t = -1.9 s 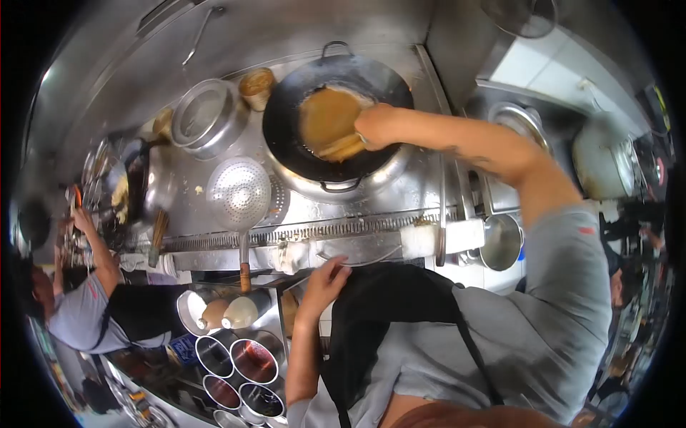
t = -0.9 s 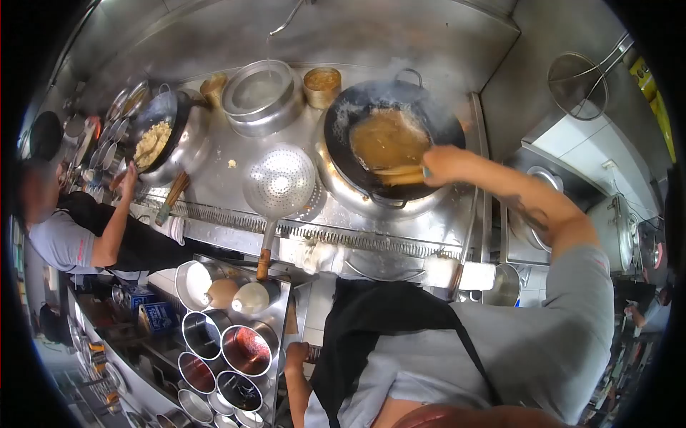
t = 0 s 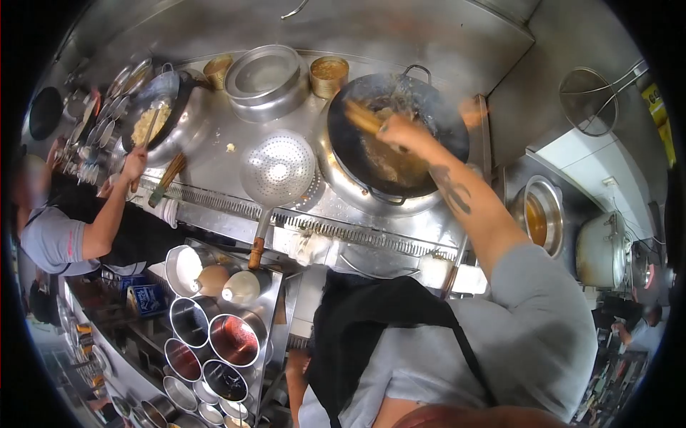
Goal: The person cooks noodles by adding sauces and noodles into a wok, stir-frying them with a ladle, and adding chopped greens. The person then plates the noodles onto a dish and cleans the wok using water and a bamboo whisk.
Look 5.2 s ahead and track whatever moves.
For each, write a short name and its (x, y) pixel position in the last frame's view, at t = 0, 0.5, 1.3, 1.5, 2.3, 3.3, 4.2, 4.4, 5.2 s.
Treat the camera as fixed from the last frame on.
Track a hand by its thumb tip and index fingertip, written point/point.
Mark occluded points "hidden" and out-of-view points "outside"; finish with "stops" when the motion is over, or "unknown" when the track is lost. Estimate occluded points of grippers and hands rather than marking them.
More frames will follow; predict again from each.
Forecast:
bamboo wok whisk: (371, 122) (409, 161) (404, 88) (369, 127) (422, 141) (440, 123) (458, 157) (456, 156) (399, 178)
left hand: (307, 355)/(306, 361) (298, 346)/(297, 352) (328, 296)/(325, 297) (375, 249)/(368, 233) (397, 203)/(396, 204) (401, 204)/(399, 204) (399, 205)/(397, 204) stops
right hand: (383, 139)/(389, 141) (425, 159)/(432, 153) (406, 114)/(410, 113) (385, 142)/(389, 139) (441, 151)/(444, 150) (450, 142)/(456, 139) (467, 177)/(472, 174) (469, 174)/(475, 171) (420, 188)/(426, 181)

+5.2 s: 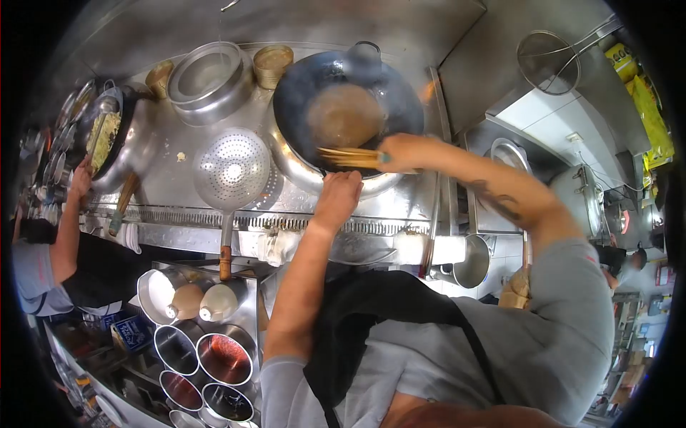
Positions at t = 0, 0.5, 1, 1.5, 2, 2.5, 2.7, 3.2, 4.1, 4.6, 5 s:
bamboo wok whisk: (360, 158) (410, 111) (332, 105) (384, 101) (392, 119) (371, 139) (356, 109) (405, 121) (381, 133) (367, 87) (365, 112)
right hand: (384, 165)/(389, 157) (424, 135)/(430, 130) (350, 116)/(357, 110) (400, 117)/(404, 112) (401, 121)/(407, 118) (383, 144)/(387, 139) (374, 124)/(378, 121) (422, 127)/(425, 121) (394, 134)/(399, 133) (380, 102)/(387, 102) (377, 124)/(383, 121)

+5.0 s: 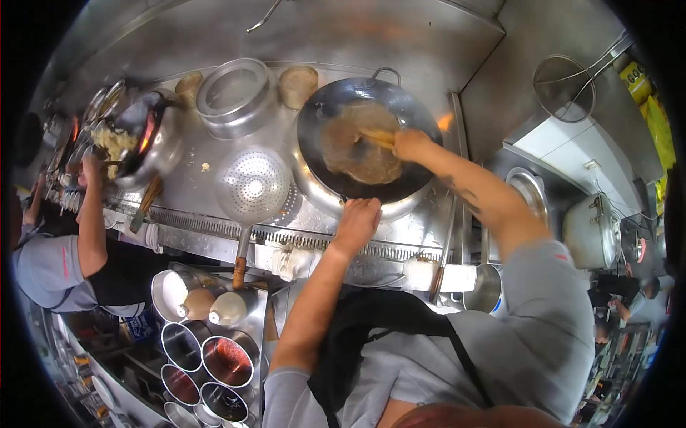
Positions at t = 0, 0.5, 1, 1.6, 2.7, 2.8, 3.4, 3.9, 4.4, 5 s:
bamboo wok whisk: (383, 139) (407, 121) (362, 138) (422, 147) (486, 155) (487, 180) (494, 232) (455, 218) (416, 192) (480, 141)
black two-handled wok: (369, 140) (370, 140) (371, 140) (370, 140) (377, 143) (375, 142) (367, 154) (381, 158) (400, 148) (433, 143)
white folded cloth: (294, 263) (294, 263) (294, 263) (300, 259) (365, 218) (370, 216) (333, 227) (350, 227) (389, 206) (455, 196)
left hand: (378, 212)/(376, 211) (381, 212)/(378, 211) (380, 212)/(378, 211) (319, 258)/(298, 234) (348, 192)/(365, 203) (357, 194)/(366, 200) (343, 224)/(342, 222) (360, 225)/(356, 219) (399, 203)/(390, 195) (454, 207)/(436, 174)
right hand: (393, 151)/(400, 149) (424, 145)/(429, 142) (379, 151)/(384, 150) (431, 160)/(435, 155) (482, 185)/(484, 183) (473, 213)/(471, 210) (485, 250)/(474, 249) (452, 237)/(438, 237) (412, 208)/(405, 207) (466, 151)/(455, 152)

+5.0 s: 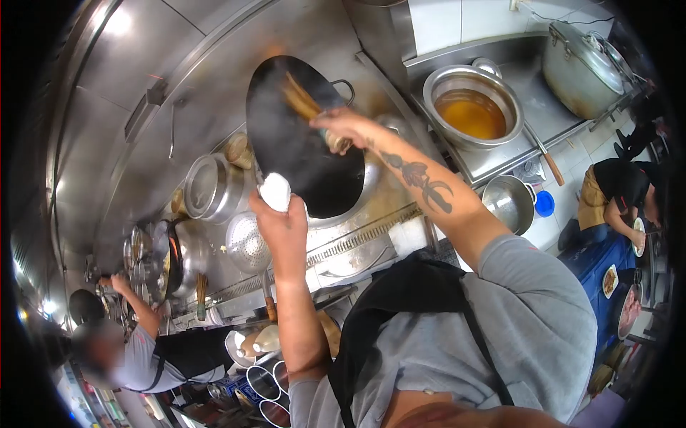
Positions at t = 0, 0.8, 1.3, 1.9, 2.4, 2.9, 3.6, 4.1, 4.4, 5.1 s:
bamboo wok whisk: (314, 111) (396, 179) (388, 225) stops
black two-handled wok: (304, 137) (299, 167) (298, 155) stops
white folded cloth: (274, 193) (290, 238) (309, 216) (298, 263) (302, 278) stops
long steel ladle with wooden grip: (406, 148) (406, 148) (381, 182) (268, 155) (179, 217) (173, 218) (207, 175) (182, 209) (171, 224) (185, 169)
left hand: (290, 196)/(262, 186) (292, 229)/(296, 227) (308, 206)/(310, 205) (301, 268)/(285, 265) (307, 284)/(280, 273) (284, 306)/(268, 297) (172, 321)/(154, 292) (232, 330)/(222, 318) (289, 343)/(280, 336) (298, 330)/(289, 323)
right hand: (311, 129)/(316, 131) (404, 200)/(412, 197) (420, 215)/(427, 207) (353, 173)/(353, 165) (219, 202)/(224, 201) (189, 187)/(191, 187) (238, 158)/(242, 157) (214, 197)/(219, 195) (192, 204)/(194, 203) (222, 157)/(226, 157)

